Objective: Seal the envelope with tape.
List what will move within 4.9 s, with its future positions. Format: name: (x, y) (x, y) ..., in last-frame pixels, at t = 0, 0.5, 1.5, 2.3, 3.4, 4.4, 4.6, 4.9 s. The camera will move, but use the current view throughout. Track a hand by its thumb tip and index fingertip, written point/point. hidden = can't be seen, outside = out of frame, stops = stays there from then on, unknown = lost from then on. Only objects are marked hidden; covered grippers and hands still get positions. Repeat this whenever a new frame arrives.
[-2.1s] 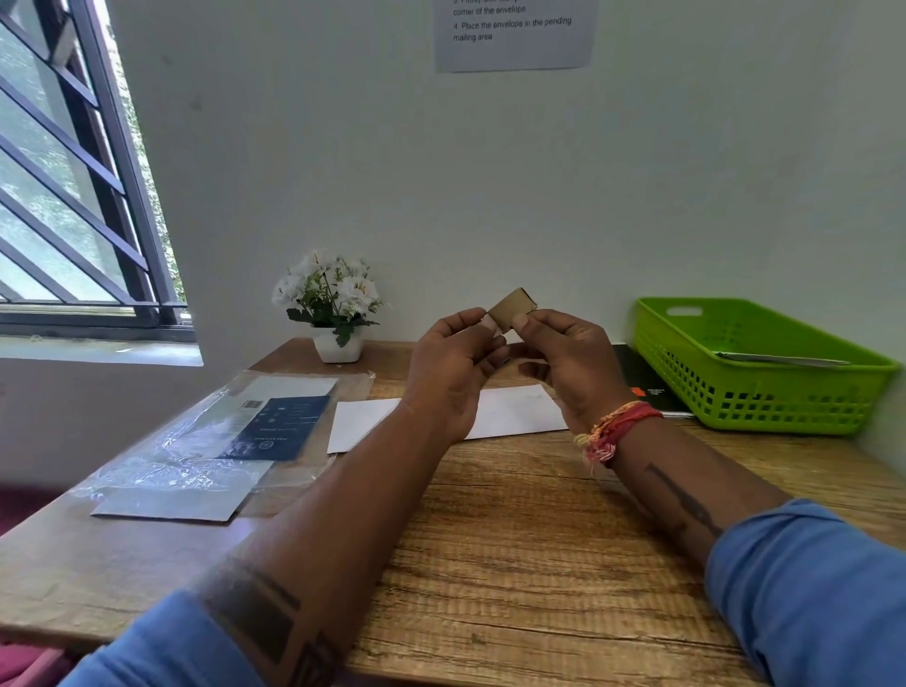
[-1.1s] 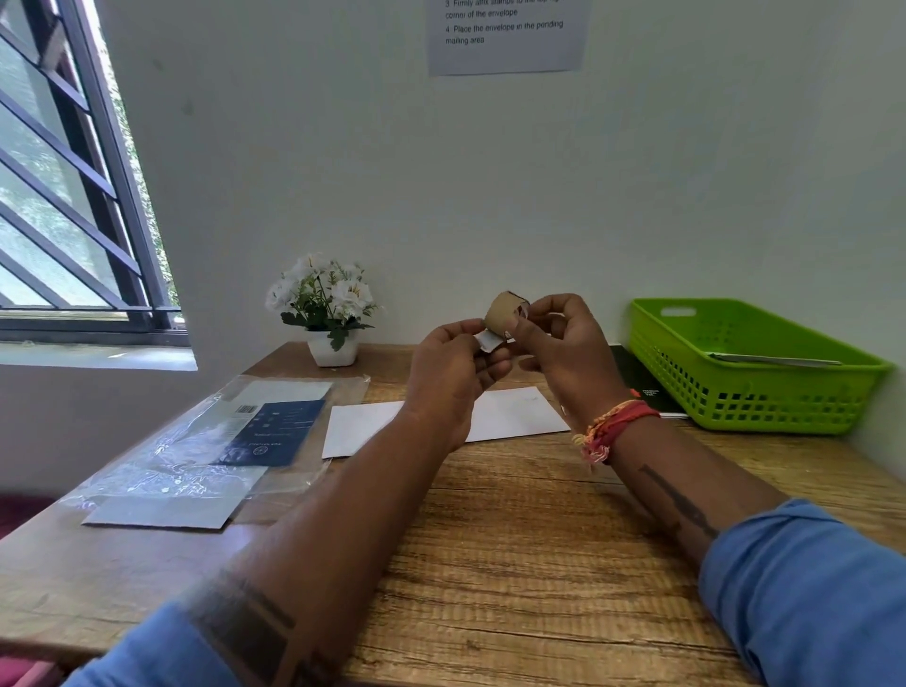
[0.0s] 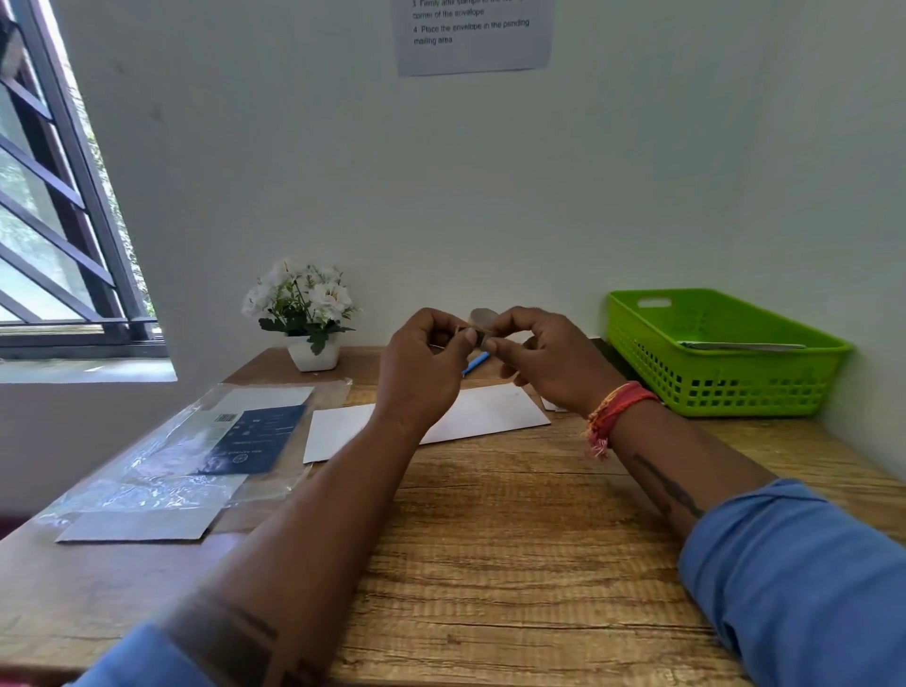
small dark stamp with tape: (471, 334) (459, 332) (436, 328) (477, 343) (516, 373) (513, 397) (512, 395) (505, 374)
left hand: (471, 326)/(466, 329) (478, 330)/(471, 327) (433, 319)/(434, 322) (465, 346)/(466, 340) (494, 398)/(488, 379) (497, 407)/(495, 394) (498, 408)/(495, 393) (494, 386)/(489, 380)
right hand: (485, 339)/(485, 333) (484, 335)/(482, 339) (508, 324)/(504, 332) (540, 345)/(559, 328) (521, 362)/(514, 357) (508, 383)/(506, 382) (510, 380)/(506, 381) (512, 359)/(507, 354)

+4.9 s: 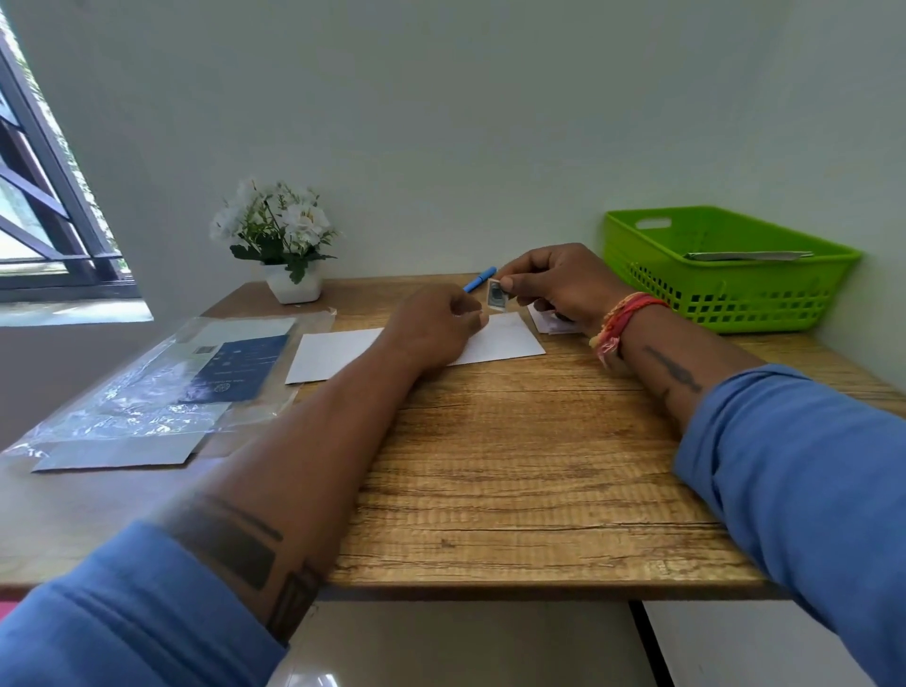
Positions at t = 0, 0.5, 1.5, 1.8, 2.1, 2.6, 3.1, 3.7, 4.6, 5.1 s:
white envelope: (416, 347) (416, 347) (416, 347) (416, 347) (416, 347) (416, 347) (416, 347) (416, 347) (416, 347) (418, 328)
small dark stamp with tape: (497, 296) (475, 288) (504, 320) (503, 321) (501, 323) (503, 324) (506, 325) (507, 324) (506, 322) (509, 283)
left hand: (485, 309)/(481, 304) (452, 275)/(462, 278) (485, 326)/(489, 315) (484, 326)/(490, 316) (484, 327)/(490, 317) (483, 326)/(493, 311) (480, 326)/(497, 308) (481, 326)/(492, 310) (462, 311)/(444, 316) (450, 283)/(452, 278)
right hand: (504, 280)/(499, 276) (492, 289)/(489, 293) (501, 310)/(502, 302) (501, 315)/(505, 306) (501, 315)/(505, 306) (502, 321)/(510, 305) (533, 314)/(505, 320) (533, 309)/(504, 308) (515, 303)/(508, 302) (500, 297)/(512, 298)

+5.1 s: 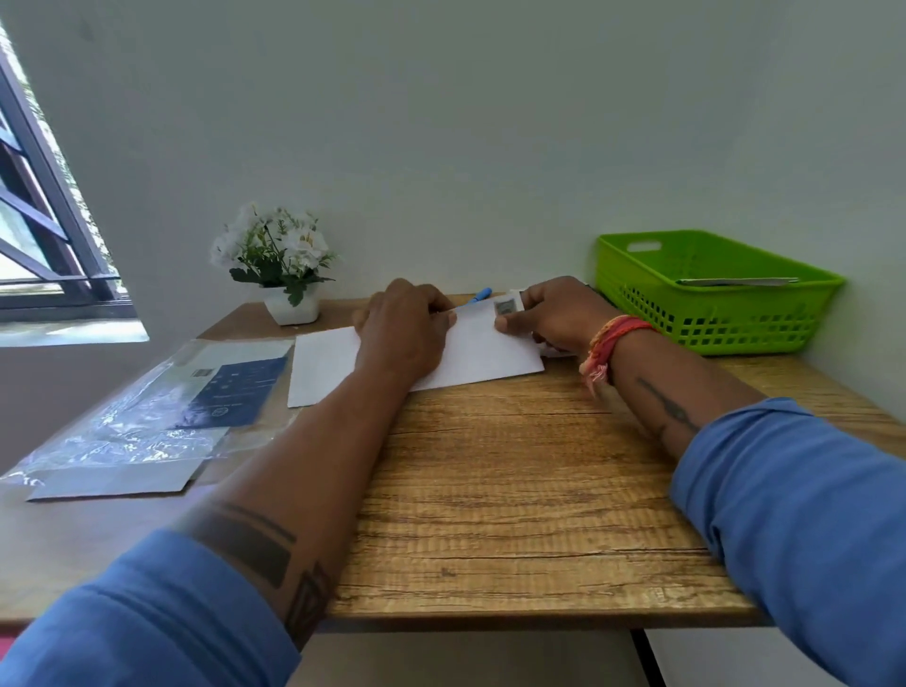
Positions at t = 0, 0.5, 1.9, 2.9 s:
white envelope: (416, 351) (468, 298) (482, 280) (741, 269)
small dark stamp with tape: (505, 306) (560, 258) hidden hidden
left hand: (447, 306)/(449, 301) (359, 284)/(351, 290) (479, 284)/(480, 276) (671, 273)/(668, 277)
right hand: (496, 320)/(508, 320) (546, 268)/(547, 268) (508, 318)/(486, 253) (774, 284)/(719, 264)

